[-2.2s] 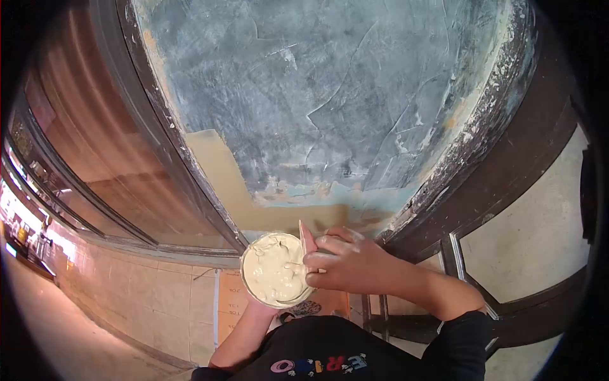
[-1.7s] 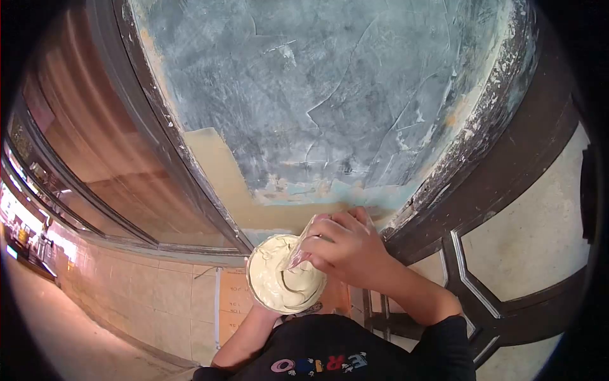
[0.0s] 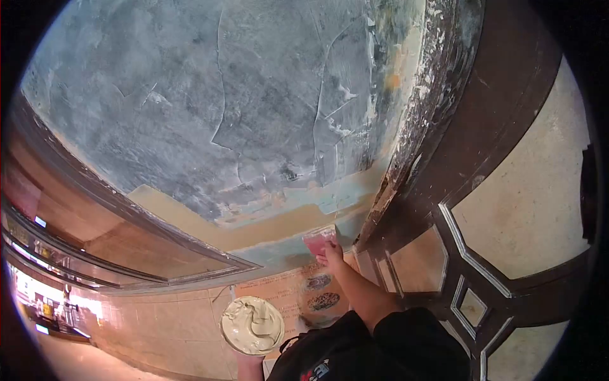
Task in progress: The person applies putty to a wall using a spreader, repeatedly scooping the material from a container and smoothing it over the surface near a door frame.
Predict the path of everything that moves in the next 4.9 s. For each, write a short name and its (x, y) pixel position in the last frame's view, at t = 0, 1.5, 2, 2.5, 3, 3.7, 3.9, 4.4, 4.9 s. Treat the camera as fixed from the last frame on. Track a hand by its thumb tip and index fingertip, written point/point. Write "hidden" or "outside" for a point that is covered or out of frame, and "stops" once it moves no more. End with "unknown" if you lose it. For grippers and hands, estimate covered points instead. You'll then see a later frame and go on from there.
round tub of cream putty: hidden (262, 323) (273, 318) hidden hidden (238, 330) (238, 325) (254, 317) (267, 307)
pink putty spreader: (321, 240) (341, 242) (348, 237) (333, 248) (327, 242) (315, 231) (321, 245) (305, 231) (338, 266)
right hand: (325, 236)/(325, 240) (344, 238)/(352, 238) (355, 236)/(361, 236) (336, 247)/(337, 250) (324, 242)/(326, 243) (318, 232)/(321, 233) (326, 248)/(330, 249) (311, 235)/(313, 234) (349, 261)/(349, 259)

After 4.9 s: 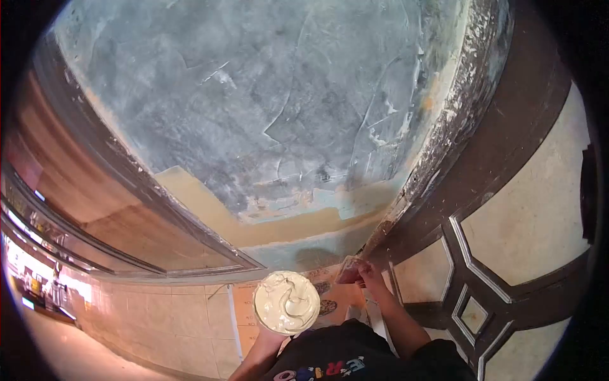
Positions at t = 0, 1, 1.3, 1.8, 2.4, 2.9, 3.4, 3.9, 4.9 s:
round tub of cream putty: (286, 303) (284, 304) (276, 301) (281, 301) (281, 298) (280, 300) (276, 298) (272, 297) (272, 301)
pink putty spreader: (349, 271) (331, 256) (328, 280) (363, 245) (334, 273) (358, 250) (336, 268) (330, 259) (293, 263)
left hand: (265, 298)/(284, 285) (244, 296)/(276, 276) (240, 296)/(267, 277) (242, 294)/(272, 275) stops
right hand: (360, 267)/(360, 264) (329, 260)/(335, 242) (324, 275)/(327, 259) (365, 218)/(328, 228) (322, 266)/(325, 256) (339, 236)/(330, 252) (326, 249)/(325, 253) (326, 256)/(335, 239) (306, 276)/(311, 264)

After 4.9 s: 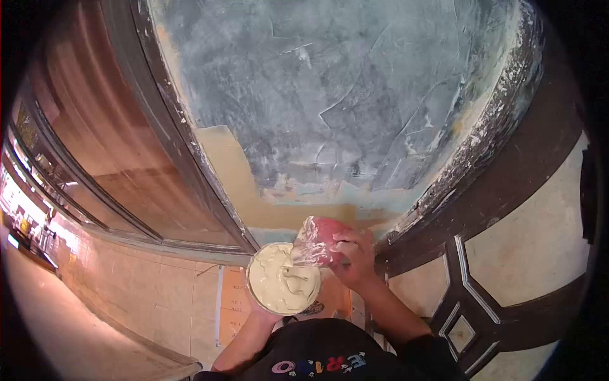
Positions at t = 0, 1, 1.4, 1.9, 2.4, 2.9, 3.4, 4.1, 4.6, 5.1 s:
round tub of cream putty: (283, 279) (283, 289) (280, 295) (279, 297) (284, 297) (294, 296) (305, 295) stops
pink putty spreader: (318, 242) (340, 228) (339, 238) (345, 241) (347, 243) (356, 246) (364, 239) (364, 238) (369, 237) (369, 241)
left hand: (241, 268)/(276, 251) (249, 280)/(275, 264) (249, 291)/(270, 272) (245, 289)/(271, 273) (249, 290)/(275, 274) (262, 289)/(287, 274) (277, 292)/(296, 274) (272, 294)/(295, 275) stops
right hand: (327, 257)/(335, 245) (349, 228)/(346, 231) (348, 237)/(346, 242) (352, 241)/(351, 241) (355, 241)/(352, 242) (364, 243)/(360, 244) (373, 234)/(370, 237) (373, 235)/(369, 237) (378, 236)/(375, 240) (378, 240)/(377, 241)

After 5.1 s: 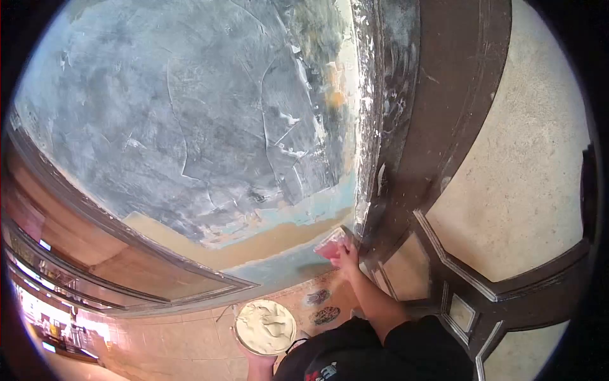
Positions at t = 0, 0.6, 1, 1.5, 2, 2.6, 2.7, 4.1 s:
round tub of cream putty: (265, 328) (259, 331) (253, 331) (254, 335) (250, 335) (248, 328) (248, 326) (252, 316)
pink putty spreader: (332, 245) (319, 273) (277, 299) (285, 293) (254, 296) (277, 282) (301, 276) (332, 241)
left hand: (231, 330)/(251, 309) (228, 332)/(247, 313) (224, 329)/(240, 311) (222, 334)/(242, 315) (216, 335)/(235, 315) (215, 325)/(237, 307) (215, 322)/(238, 305) (218, 315)/(239, 296)
right hand: (340, 240)/(341, 241) (330, 271)/(333, 271) (297, 301)/(290, 294) (297, 297)/(296, 287) (275, 317)/(269, 318) (287, 282)/(289, 278) (312, 270)/(312, 274) (339, 235)/(338, 238)

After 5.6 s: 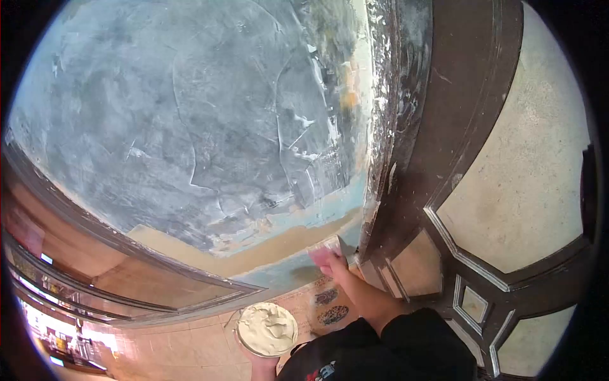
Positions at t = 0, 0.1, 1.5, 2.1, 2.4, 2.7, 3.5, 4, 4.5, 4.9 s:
round tub of cream putty: (267, 330) (265, 332) (262, 329) (271, 328) (271, 325) (266, 331) (237, 345) (209, 352) (211, 349) (201, 350)
pink putty spreader: (324, 252) (320, 270) (325, 255) (321, 256) (330, 224) (322, 266) (270, 282) (264, 285) (208, 267) (265, 297)
left hand: (234, 331)/(253, 311) (231, 335)/(251, 313) (231, 333)/(250, 312) (255, 329)/(262, 310) (239, 324)/(258, 307) (248, 331)/(257, 313) (209, 347)/(224, 331) (200, 355)/(200, 338) (188, 348)/(201, 335) (184, 353)/(192, 338)
right hand: (327, 249)/(327, 252) (324, 268)/(325, 271) (331, 254)/(337, 255) (328, 254)/(333, 254) (335, 227)/(342, 223) (331, 264)/(335, 259) (274, 284)/(278, 282) (265, 287)/(271, 283) (213, 273)/(216, 265) (272, 298)/(274, 297)

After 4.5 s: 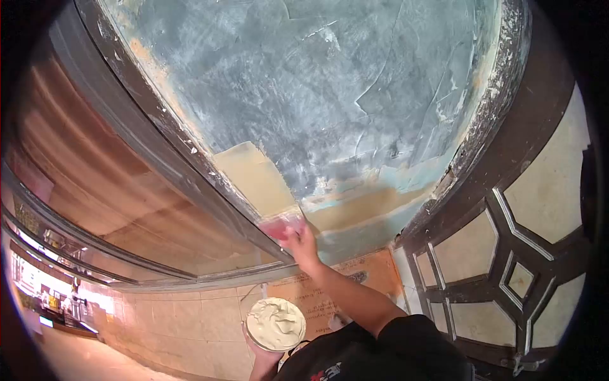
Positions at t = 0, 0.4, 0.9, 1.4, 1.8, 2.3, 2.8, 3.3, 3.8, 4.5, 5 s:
round tub of cream putty: (276, 325) (266, 326) (296, 300) (317, 295) (336, 289) (375, 283) (336, 314) (290, 322) (281, 318) (270, 326) hidden
pink putty spreader: (283, 224) (323, 266) (348, 252) (372, 235) (365, 232) (389, 224) (349, 243) (328, 224) (316, 242) (289, 231) (287, 226)
left hand: (245, 324)/(263, 307) (242, 331)/(253, 311) (259, 294)/(283, 275) unknown
right hand: (290, 230)/(292, 222) (331, 269)/(333, 267) (357, 254)/(361, 237) (394, 256)/(389, 256) (391, 256)/(384, 257) (407, 234)/(404, 229) (357, 238)/(357, 237) (337, 224)/(341, 221) (328, 239)/(330, 238) (300, 233)/(299, 234) (300, 229)/(299, 231)

